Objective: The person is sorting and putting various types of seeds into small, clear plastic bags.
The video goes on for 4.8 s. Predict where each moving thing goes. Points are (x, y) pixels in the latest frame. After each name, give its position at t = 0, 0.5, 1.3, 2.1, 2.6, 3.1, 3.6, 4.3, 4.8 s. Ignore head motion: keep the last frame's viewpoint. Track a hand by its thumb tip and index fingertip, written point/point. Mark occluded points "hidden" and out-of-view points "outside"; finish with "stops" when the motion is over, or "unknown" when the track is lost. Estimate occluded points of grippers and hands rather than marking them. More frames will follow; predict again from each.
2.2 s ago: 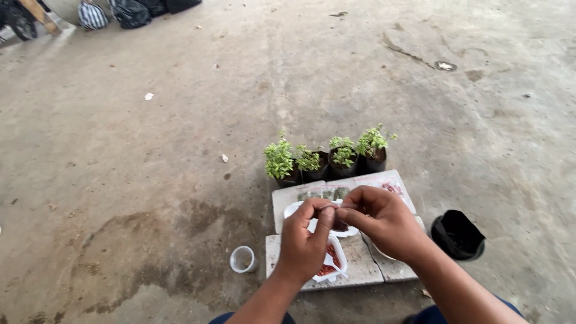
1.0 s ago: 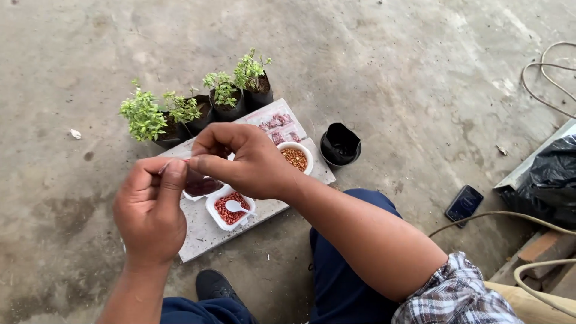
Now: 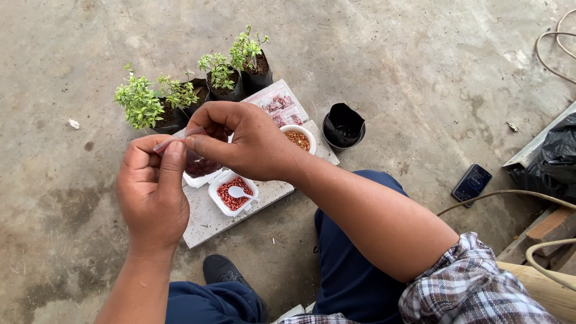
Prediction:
small clear zip bag of red beans: (197, 159) (200, 160) (203, 154) (213, 152) (211, 145) (208, 152) (213, 153) (218, 151) (213, 150)
left hand: (173, 141)/(176, 143) (180, 141)/(185, 145) (187, 137)/(193, 136) (196, 135)/(205, 144) (193, 134)/(200, 137) (197, 138)/(200, 135) (199, 133)/(206, 138) (205, 135)/(211, 136) (199, 133)/(206, 140)
right hand: (184, 143)/(185, 144) (193, 135)/(191, 131) (202, 130)/(199, 126) (209, 130)/(218, 136) (210, 125)/(220, 126) (208, 135)/(212, 128) (206, 132)/(216, 134) (211, 135)/(218, 135) (214, 134)/(227, 134)

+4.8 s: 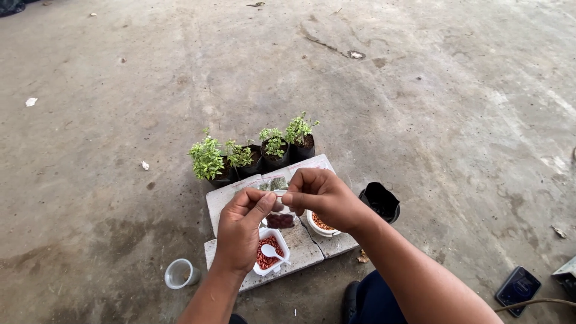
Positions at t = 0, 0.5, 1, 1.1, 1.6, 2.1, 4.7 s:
small clear zip bag of red beans: (280, 212) (274, 191) (285, 187) (284, 186) (305, 163) (310, 189) (311, 194)
left hand: (271, 197)/(274, 202) (286, 208)/(281, 202) (292, 209)/(291, 204) (292, 207)/(291, 203) (239, 206)/(234, 191) (173, 212)/(174, 205) unknown
right hand: (284, 200)/(294, 201) (289, 188)/(289, 175) (284, 189)/(284, 187) (280, 193)/(279, 186) (303, 167)/(302, 163) (312, 187)/(314, 185) unknown

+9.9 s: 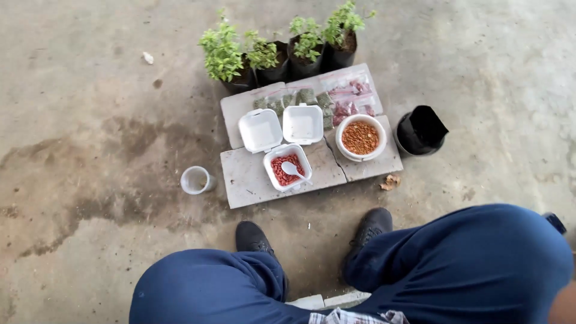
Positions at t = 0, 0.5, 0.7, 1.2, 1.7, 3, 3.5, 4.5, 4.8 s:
small clear zip bag: hidden hidden hidden hidden hidden hidden (337, 75) (313, 166) (319, 174)
white plastic spoon: (292, 170) (292, 170) (292, 170) (296, 178) (306, 159) hidden hidden (311, 126) (327, 147)

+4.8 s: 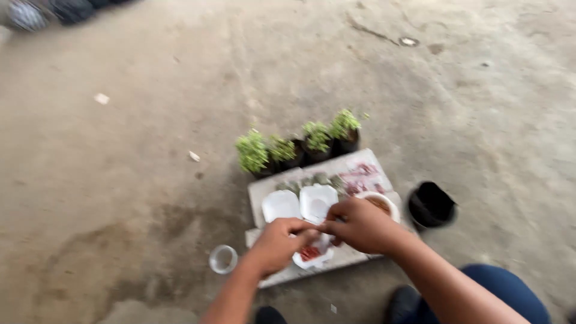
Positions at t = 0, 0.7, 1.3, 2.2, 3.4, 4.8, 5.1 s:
small clear zip bag: (322, 236) (325, 218) (333, 230) (336, 234) (282, 235) (282, 241) (283, 242)
white plastic spoon: (322, 212) (325, 204) (327, 210) (330, 218) (314, 230) (309, 240) (305, 239)
left hand: (312, 227)/(316, 227) (331, 223)/(323, 222) (334, 227)/(328, 225) (329, 245)/(334, 238) (284, 242)/(282, 242) (282, 246)/(281, 246) (283, 247)/(282, 247)
right hand: (320, 224)/(328, 232) (330, 213)/(331, 218) (331, 218)/(334, 225) (341, 224)/(347, 235) (325, 239)/(326, 234) (317, 243)/(316, 244) (313, 242)/(311, 243)

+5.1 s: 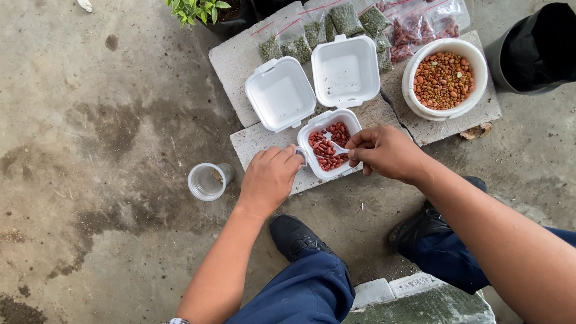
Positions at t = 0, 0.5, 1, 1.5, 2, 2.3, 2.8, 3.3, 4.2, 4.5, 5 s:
small clear zip bag: (300, 157) (304, 153) (313, 149) (322, 148) (324, 156) (312, 152) (304, 163) (302, 161) (305, 162) (302, 163) (285, 160)
white plastic spoon: (337, 149) (330, 149) (333, 148) (339, 149) (339, 151) (363, 134) (347, 147) (340, 150) (317, 161) (309, 162) (348, 150)
left hand: (302, 164)/(298, 163) (300, 157)/(303, 158) (312, 155)/(315, 157) (327, 156)/(327, 155) (326, 159)/(325, 157) (317, 160)/(311, 160) (307, 171)/(302, 169) (304, 168)/(302, 167) (306, 169)/(305, 166) (305, 168)/(303, 164) (271, 148)/(272, 152)
right hand: (352, 155)/(346, 154) (345, 154)/(339, 153) (349, 154)/(345, 154) (349, 150)/(350, 150) (350, 155)/(354, 154) (379, 140)/(378, 140) (361, 153)/(361, 148) (355, 157)/(353, 154) (326, 165)/(330, 166) (321, 174)/(329, 174) (361, 160)/(364, 154)

